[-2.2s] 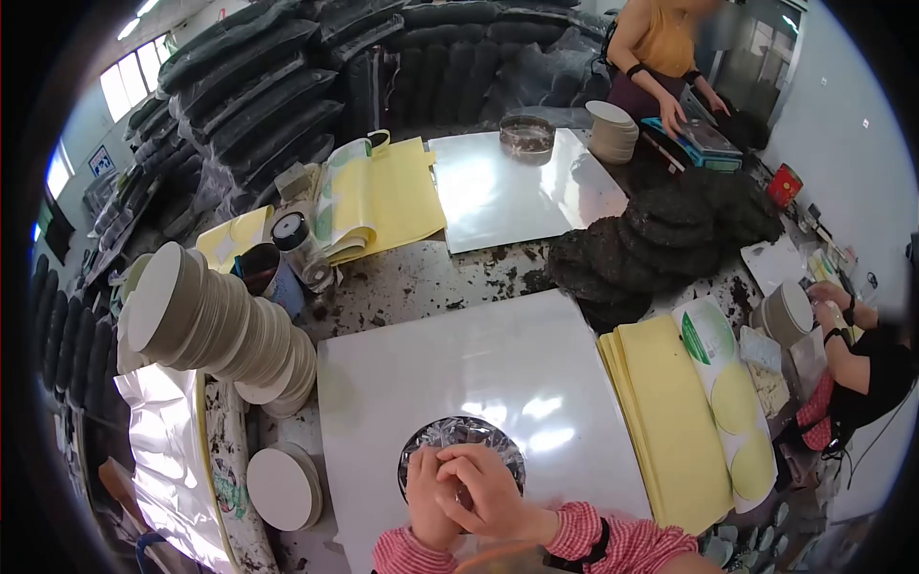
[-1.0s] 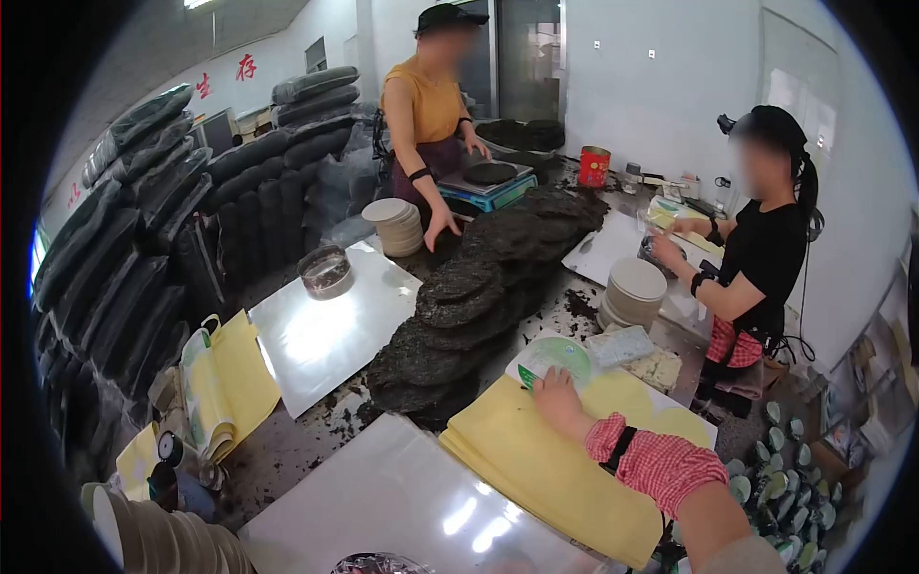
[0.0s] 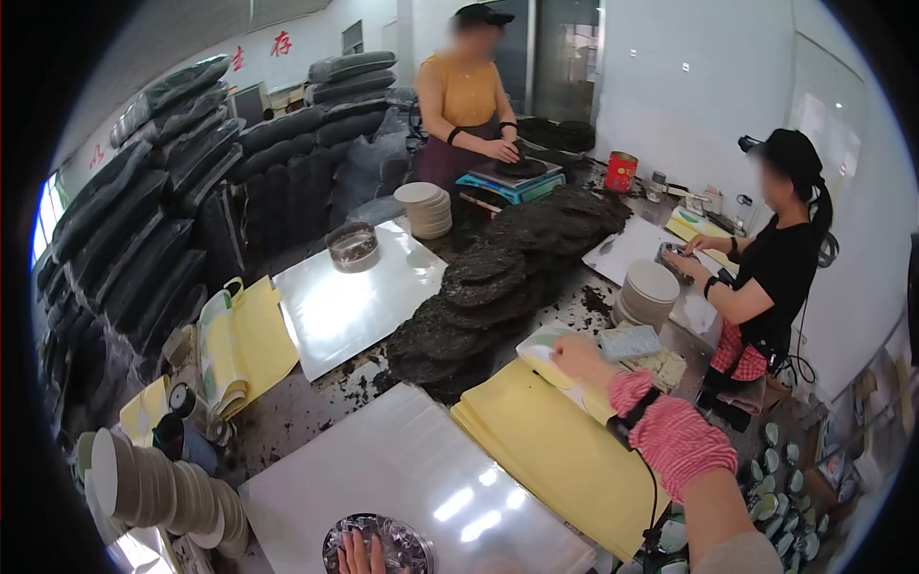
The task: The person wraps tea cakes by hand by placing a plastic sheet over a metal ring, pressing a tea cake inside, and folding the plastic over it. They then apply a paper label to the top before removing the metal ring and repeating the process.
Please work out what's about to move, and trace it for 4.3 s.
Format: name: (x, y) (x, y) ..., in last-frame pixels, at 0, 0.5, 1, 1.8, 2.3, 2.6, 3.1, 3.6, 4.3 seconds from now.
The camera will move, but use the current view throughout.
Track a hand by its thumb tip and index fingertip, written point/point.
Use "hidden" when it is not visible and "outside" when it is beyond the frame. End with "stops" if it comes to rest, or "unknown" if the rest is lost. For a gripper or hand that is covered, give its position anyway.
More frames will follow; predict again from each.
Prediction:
metal ring: (376, 552) (376, 552) (376, 552) (429, 559) outside outside outside outside (375, 549)
plastic-wrapped tea cake: (376, 551) (347, 566) (334, 568) outside hidden hidden hidden hidden hidden
round green label: (550, 344) (333, 550) (317, 572) outside hidden hidden hidden hidden hidden
clear plastic sheet: (395, 488) (395, 488) (395, 488) (395, 488) (395, 488) (395, 488) (403, 518) (393, 535) (364, 535)
left hand: (406, 570)/(374, 537) (403, 570)/(377, 541) outside/(328, 551) outside unknown
right hand: (556, 351)/(561, 349) (415, 570)/(394, 523) outside/(330, 541) (411, 535)/(397, 527) (405, 563)/(406, 562) outside outside outside unknown

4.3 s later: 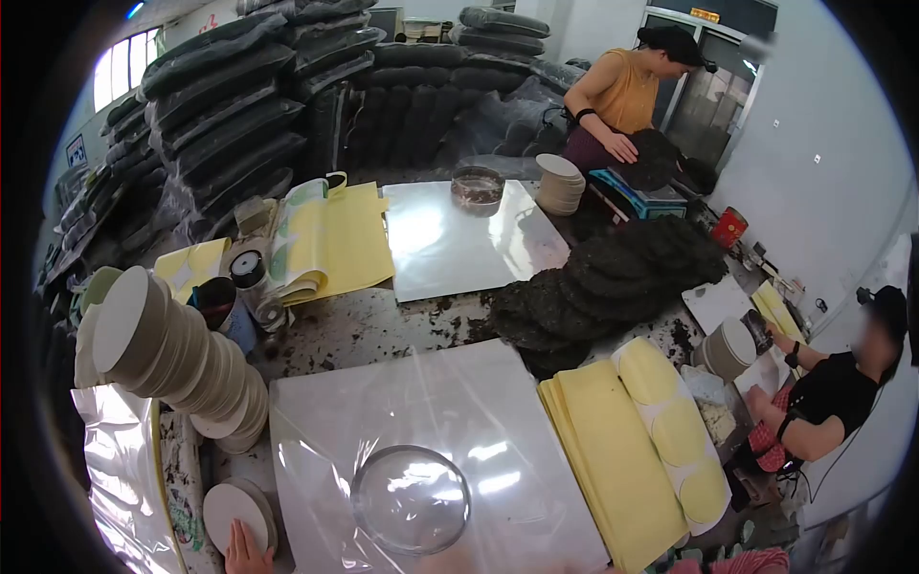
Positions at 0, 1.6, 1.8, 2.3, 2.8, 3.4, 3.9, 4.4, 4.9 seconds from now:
clear plastic sheet: (424, 459) (424, 459) (424, 459) (424, 459) (424, 459) (410, 504) (419, 484) (413, 478) (409, 493)

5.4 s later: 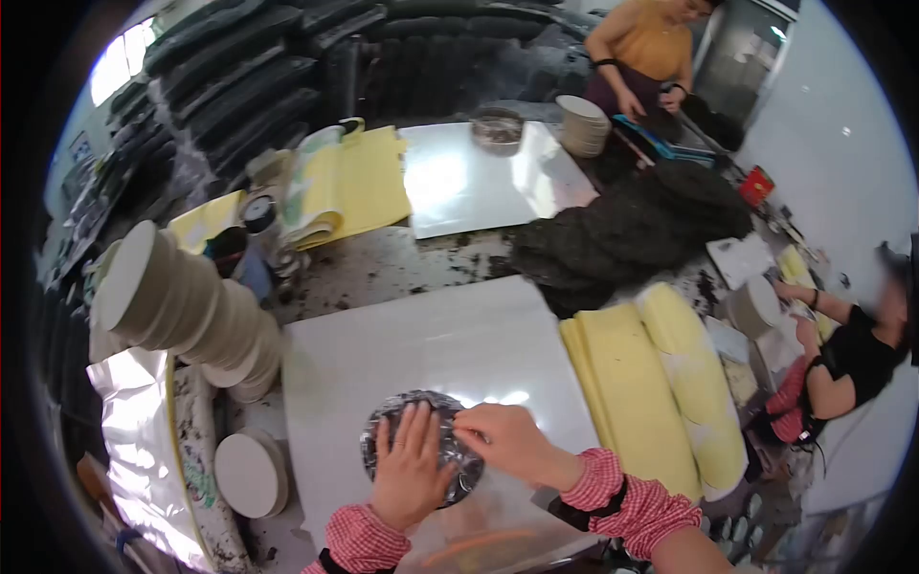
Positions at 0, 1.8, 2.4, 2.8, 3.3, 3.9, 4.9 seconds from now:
metal ring: (422, 449) (422, 449) (422, 449) (422, 449) (446, 499) (454, 496) (428, 440)
clear plastic sheet: (428, 446) (432, 451) (423, 452) (411, 456) (408, 463) hidden hidden
yellow label backing sheet: (695, 385) (646, 407) (634, 401) stops
clear plastic sheet: (431, 409) (431, 409) (431, 409) (431, 409) (431, 409) (431, 409) (439, 431)
left hand: (450, 466)/(430, 417) (455, 469)/(435, 418) (416, 457)/(404, 415) (427, 461)/(408, 421) (364, 456)/(358, 436) outside outside/(349, 571)
right hand: (475, 427)/(474, 417) (601, 431)/(616, 399) (407, 462)/(404, 404) (407, 417)/(409, 383) (494, 462)/(483, 442) (493, 515)/(486, 479) (467, 507)/(458, 467)

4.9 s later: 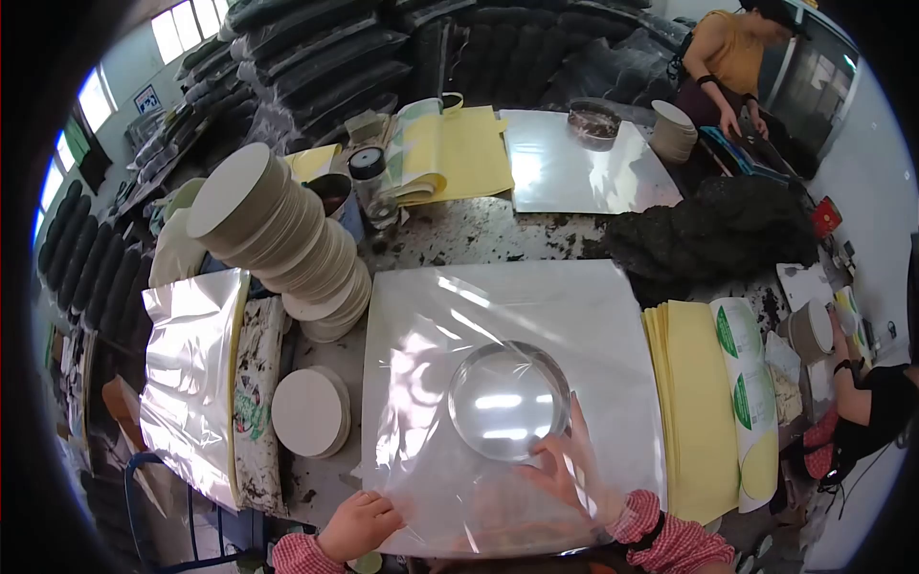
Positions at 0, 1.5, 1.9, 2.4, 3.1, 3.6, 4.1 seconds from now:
clear plastic sheet: (510, 399) (508, 348) (508, 348) (508, 401) (505, 386) stops
dark round tea cake: hidden (740, 202) (699, 205) (571, 295) (502, 393) stops
round cardboard disc: (307, 412) hidden (507, 395) (499, 403) hidden hidden hidden
left hand: (400, 528)/(396, 522) (339, 427)/(315, 398) (508, 442)/(522, 414) (534, 429)/(546, 386) (471, 403)/(465, 366) (484, 439)/(493, 363) (469, 414)/(476, 392)
right hand: (535, 470)/(538, 427) (742, 213)/(751, 225) (737, 225)/(734, 222) (638, 317)/(618, 303) (528, 418)/(537, 389) (511, 447)/(505, 362) (504, 408)/(497, 389)

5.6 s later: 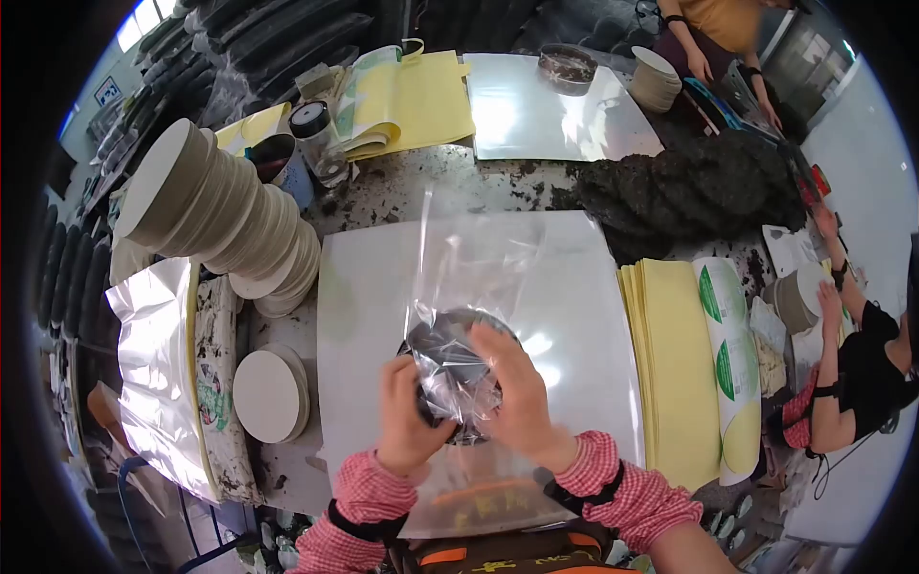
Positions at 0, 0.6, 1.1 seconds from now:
clear plastic sheet: (467, 344) (451, 372) (468, 375)
left hand: (457, 412)/(427, 368) (471, 383)/(423, 339) (461, 385)/(461, 344)
right hand: (474, 391)/(472, 339) (458, 421)/(439, 354) (477, 401)/(464, 376)

